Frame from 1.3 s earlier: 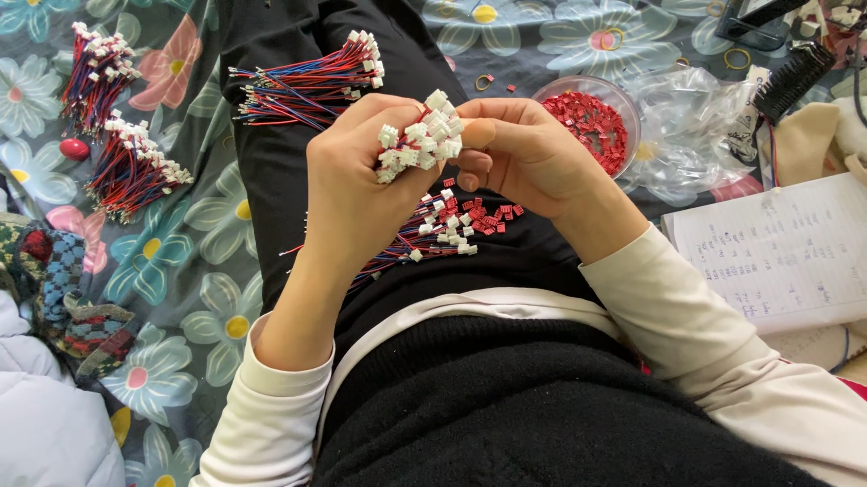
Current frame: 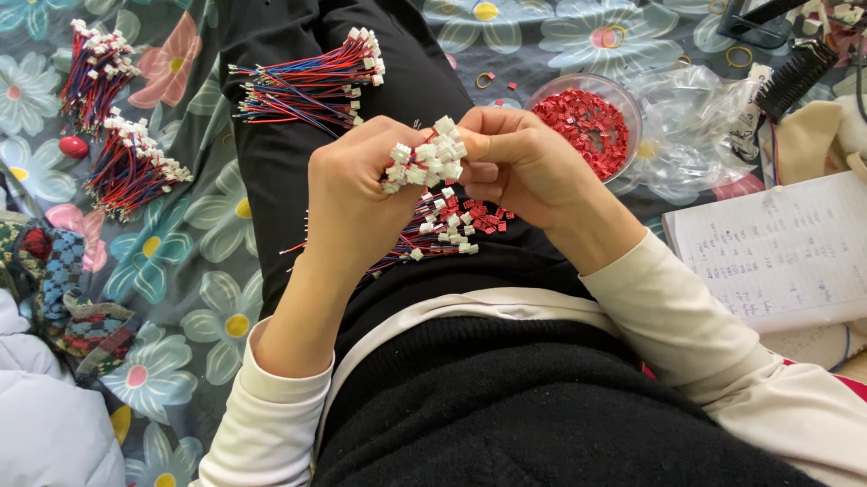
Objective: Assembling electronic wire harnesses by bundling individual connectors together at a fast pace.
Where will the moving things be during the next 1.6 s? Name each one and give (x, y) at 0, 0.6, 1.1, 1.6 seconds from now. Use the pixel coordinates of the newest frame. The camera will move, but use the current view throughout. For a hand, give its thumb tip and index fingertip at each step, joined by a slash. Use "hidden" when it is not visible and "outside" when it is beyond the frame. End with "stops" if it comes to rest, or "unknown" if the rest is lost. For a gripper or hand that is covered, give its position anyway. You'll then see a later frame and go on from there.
bundle of red and blue wires with white connectors: (423, 157) (403, 145) (55, 180) (225, 284)
left hand: (432, 144)/(437, 149) (429, 177)/(425, 152) (105, 145)/(123, 135) (252, 295)/(238, 281)
right hand: (455, 142)/(456, 149) (433, 159)/(436, 165) (467, 117)/(475, 129) (389, 268)/(412, 249)

